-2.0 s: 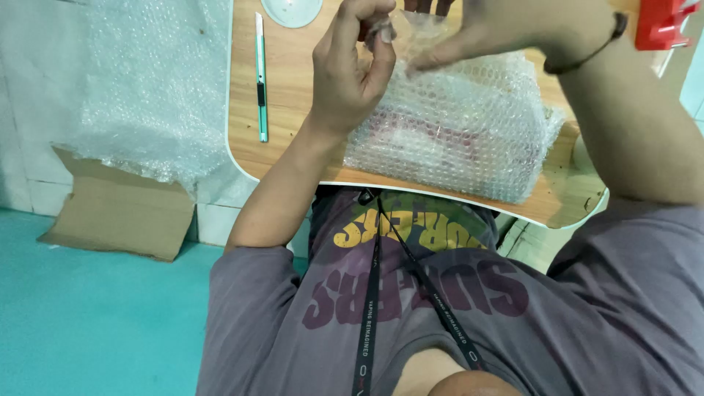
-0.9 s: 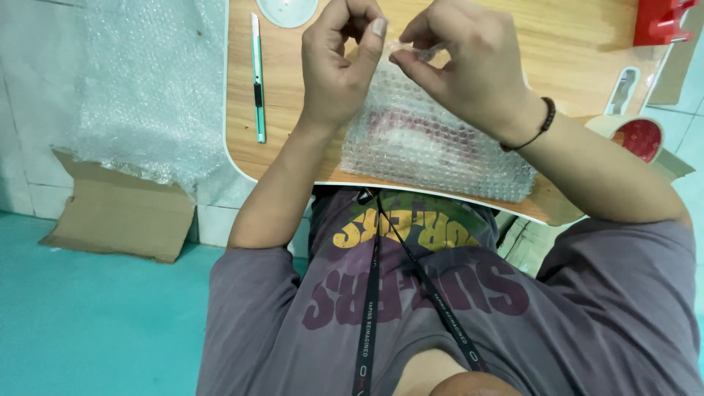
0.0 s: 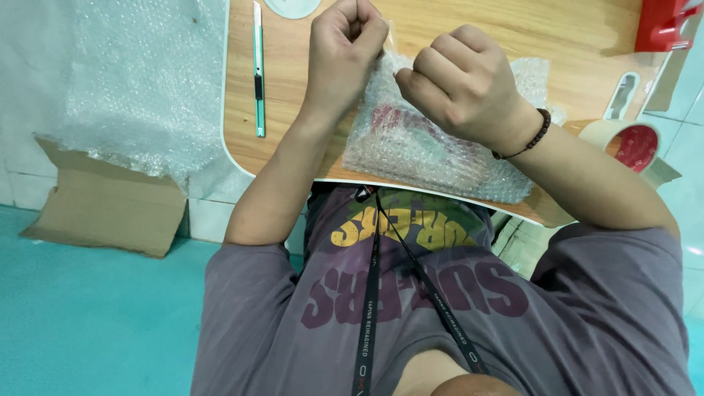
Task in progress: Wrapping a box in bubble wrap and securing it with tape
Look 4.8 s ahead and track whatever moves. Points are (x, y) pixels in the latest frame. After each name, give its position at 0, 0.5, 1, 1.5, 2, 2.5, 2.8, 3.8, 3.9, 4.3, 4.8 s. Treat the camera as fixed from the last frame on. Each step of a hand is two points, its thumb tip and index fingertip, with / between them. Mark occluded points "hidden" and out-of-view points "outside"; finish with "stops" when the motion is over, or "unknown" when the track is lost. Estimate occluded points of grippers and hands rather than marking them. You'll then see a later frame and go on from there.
left hand: (384, 22)/(376, 39) (388, 13)/(385, 27) (397, 16)/(393, 29) (395, 9)/(394, 17) (396, 11)/(394, 17) (414, 23)/(414, 31) (415, 20)/(414, 27) (414, 55)/(406, 45) (420, 53)/(405, 60) (397, 27)/(382, 48) (394, 9)/(366, 38)
right hand: (400, 60)/(428, 87) (386, 73)/(404, 50) (400, 48)/(415, 63) (399, 51)/(414, 45) (401, 83)/(428, 56) (416, 59)/(429, 83) (421, 58)/(424, 78) (417, 63)/(423, 72) (414, 62)/(422, 69) (408, 71)/(411, 75) (464, 31)/(481, 20)

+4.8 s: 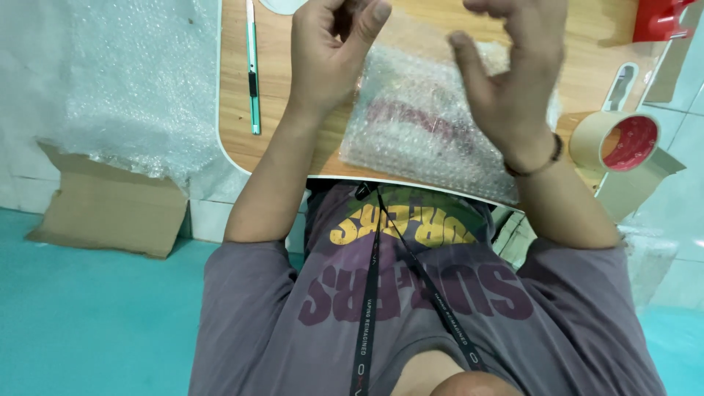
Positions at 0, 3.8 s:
left hand: (384, 3)/(358, 34) (401, 20)/(382, 23)
right hand: (457, 24)/(474, 13) (435, 56)/(463, 37)

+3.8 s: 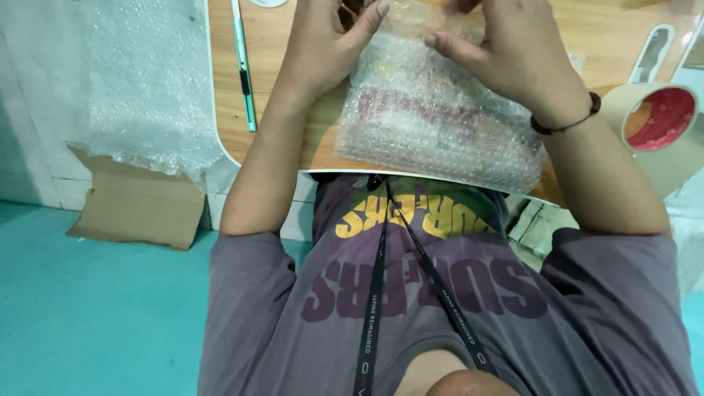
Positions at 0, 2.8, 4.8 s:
left hand: (385, 0)/(366, 6) (391, 5)/(375, 28) (421, 44)/(406, 37)
right hand: (429, 36)/(458, 13) (443, 17)/(434, 31) unknown

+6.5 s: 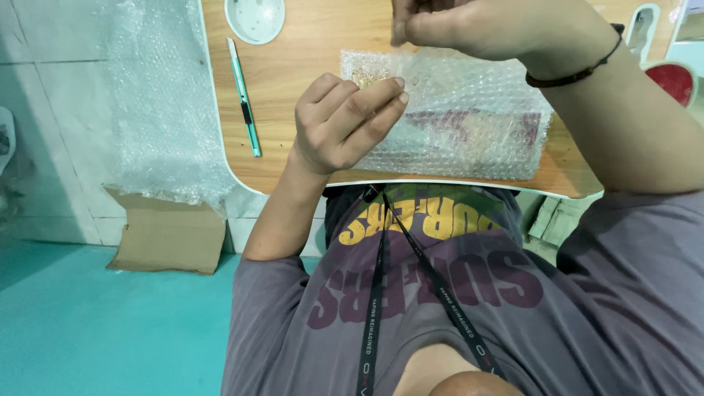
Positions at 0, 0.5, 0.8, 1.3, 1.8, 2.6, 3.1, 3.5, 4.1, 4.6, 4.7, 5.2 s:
tape roll with red core: (667, 86) (667, 86) (667, 86) (667, 86) (667, 86) (667, 86) (667, 86) (667, 86) (667, 86) (667, 86) (667, 86) (621, 109)
strip of clear tape: (399, 55) (393, 52) (393, 50) (391, 45) (405, 46) hidden hidden hidden (505, 187) (683, 155) outside outside
left hand: (400, 86)/(402, 97) (385, 89)/(393, 98) (386, 90)/(394, 96) (380, 86)/(385, 90) (376, 90)/(383, 96) (391, 89)/(395, 96) (398, 102)/(402, 105) (338, 28)/(329, 12) (450, 170)/(445, 128) (513, 189)/(508, 147) (513, 184)/(510, 145) (580, 167)/(647, 62)
right hand: (403, 28)/(396, 39) (390, 18)/(388, 36) (397, 19)/(390, 34) (391, 11)/(393, 23) (422, 37)/(388, 57) (400, 42)/(397, 32) unknown

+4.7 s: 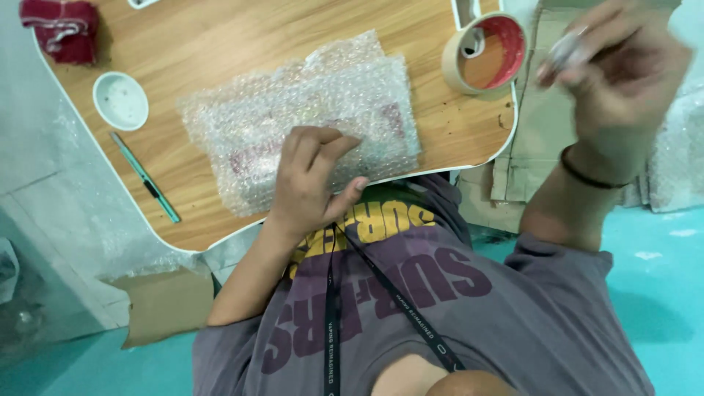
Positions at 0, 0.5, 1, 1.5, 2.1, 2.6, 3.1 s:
tape roll with red core: (485, 54) (482, 59) (482, 126) (478, 120) stops
strip of clear tape: (565, 51) (591, 45) (535, 23) hidden hidden hidden hidden
left hand: (364, 176)/(354, 139) (467, 127)/(461, 15) (475, 189)/(495, 106) (357, 266)/(379, 224) (273, 225)/(303, 231) (273, 210)/(302, 222) (271, 208)/(303, 221)
right hand: (560, 72)/(578, 57) (580, 46)/(596, 51) (542, 20)/(548, 23) outside outside outside outside

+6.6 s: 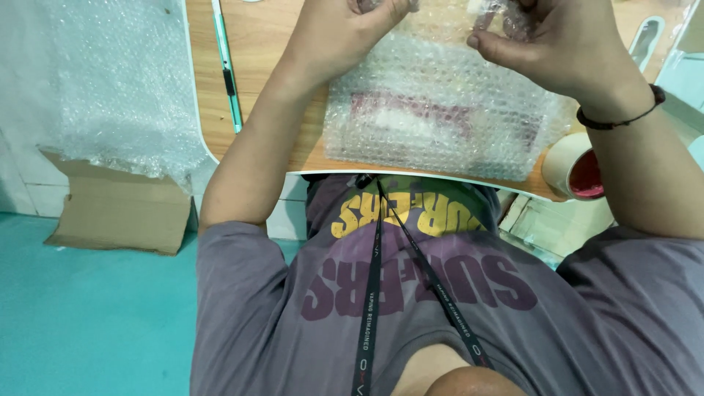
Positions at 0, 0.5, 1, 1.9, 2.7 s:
right hand: (473, 35)/(511, 16) (465, 55)/(472, 24) (464, 41)/(466, 23) (464, 25)/(463, 30) (451, 23)/(446, 32)

